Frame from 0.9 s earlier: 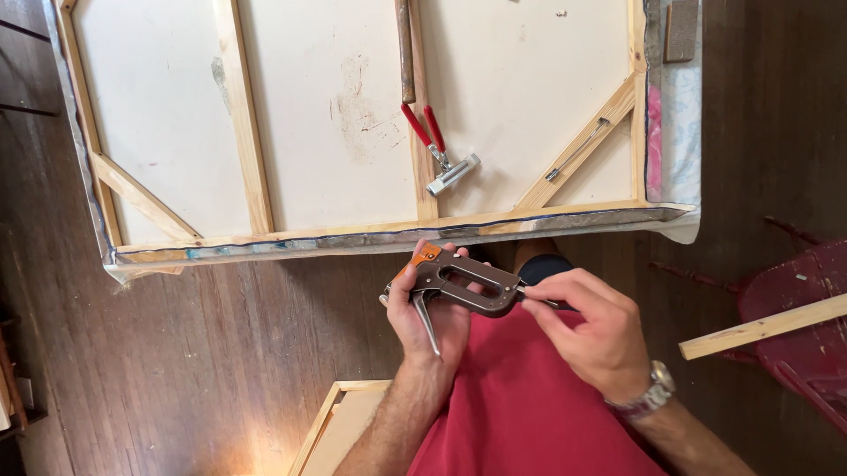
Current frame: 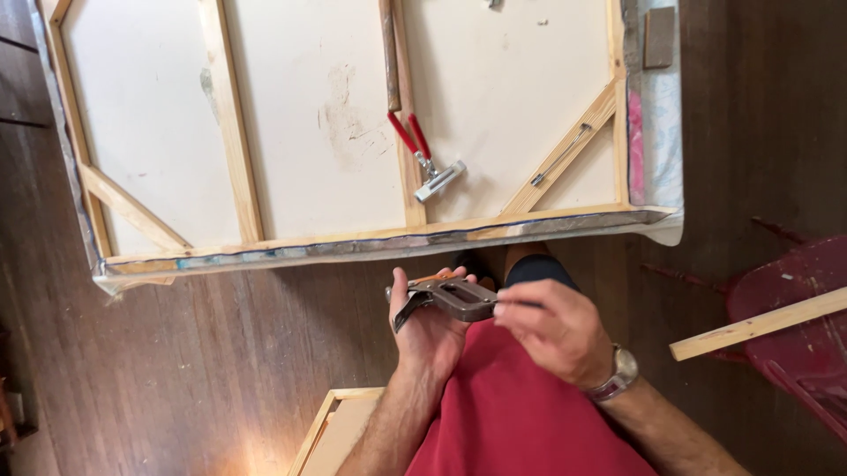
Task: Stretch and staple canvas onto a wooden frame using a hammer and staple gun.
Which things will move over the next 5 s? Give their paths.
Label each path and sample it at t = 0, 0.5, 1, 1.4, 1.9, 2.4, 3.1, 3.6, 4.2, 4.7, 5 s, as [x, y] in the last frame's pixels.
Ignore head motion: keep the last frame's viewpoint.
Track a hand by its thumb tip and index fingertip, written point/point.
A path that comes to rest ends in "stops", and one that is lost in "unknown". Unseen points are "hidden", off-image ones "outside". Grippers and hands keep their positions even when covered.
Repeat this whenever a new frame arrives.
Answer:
brown metal staple gun: [447, 297] [462, 262] [478, 242] [482, 251] [466, 254] [459, 229] [466, 228] [474, 227] [469, 231] [473, 242] [474, 247]
metal staple pusher rod with spring: [561, 155] [561, 155] [561, 155] [561, 155] [555, 156] [613, 253] [603, 255] [575, 248] [554, 241] [532, 246] [533, 253]
left hand: [396, 270]/[447, 271] [414, 237]/[464, 244] [446, 212]/[487, 216] [441, 221]/[485, 232] [419, 224]/[465, 240] [413, 193]/[462, 216] [412, 187]/[458, 211] [418, 187]/[458, 209] [413, 195]/[454, 213] [423, 211]/[460, 225] [424, 214]/[458, 226]
right hand: [499, 316]/[496, 307] [514, 249]/[519, 245] [531, 208]/[540, 201] [569, 197]/[577, 211] [556, 156]/[559, 157] [584, 253]/[581, 246] [574, 250]/[561, 253] [546, 254]/[545, 223] [572, 266]/[593, 234] [525, 258]/[542, 238] [528, 266]/[539, 241]

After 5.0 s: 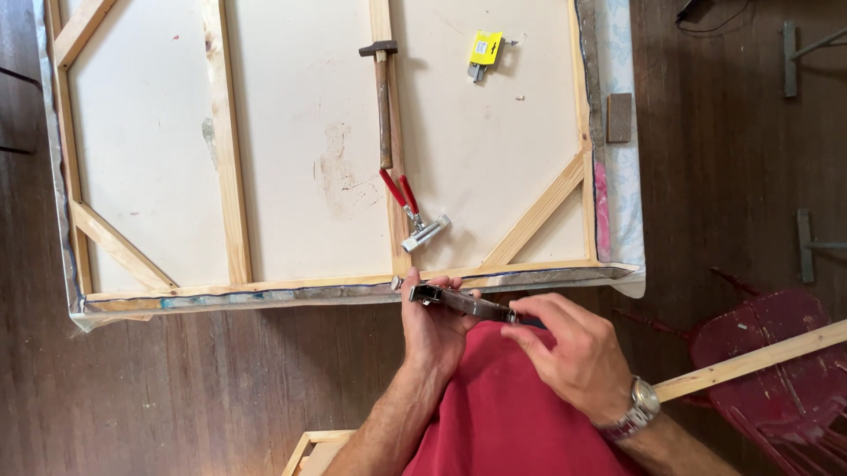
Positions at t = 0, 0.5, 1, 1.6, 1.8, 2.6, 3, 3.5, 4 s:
brown metal staple gun: [458, 303] [463, 296] [456, 297] [449, 292] [429, 286] [440, 289] [444, 291] [442, 292] [452, 294]
metal staple pusher rod with spring: [511, 317] [517, 308] [522, 313] [515, 305] [523, 302] [516, 306] [532, 307] [544, 320] [529, 329]
left hand: [413, 269]/[444, 282] [413, 266]/[443, 277] [410, 267]/[440, 279] [398, 265]/[426, 270] [377, 259]/[407, 266] [389, 260]/[415, 260] [393, 262]/[418, 264] [390, 262]/[414, 260] [421, 290]/[424, 251]
right hand: [507, 329]/[517, 307] [509, 321]/[522, 305] [529, 337]/[540, 310] [528, 327]/[535, 304] [558, 325]/[561, 301] [520, 311]/[532, 311] [544, 292]/[538, 279] [539, 334]/[542, 308] [512, 338]/[529, 285]

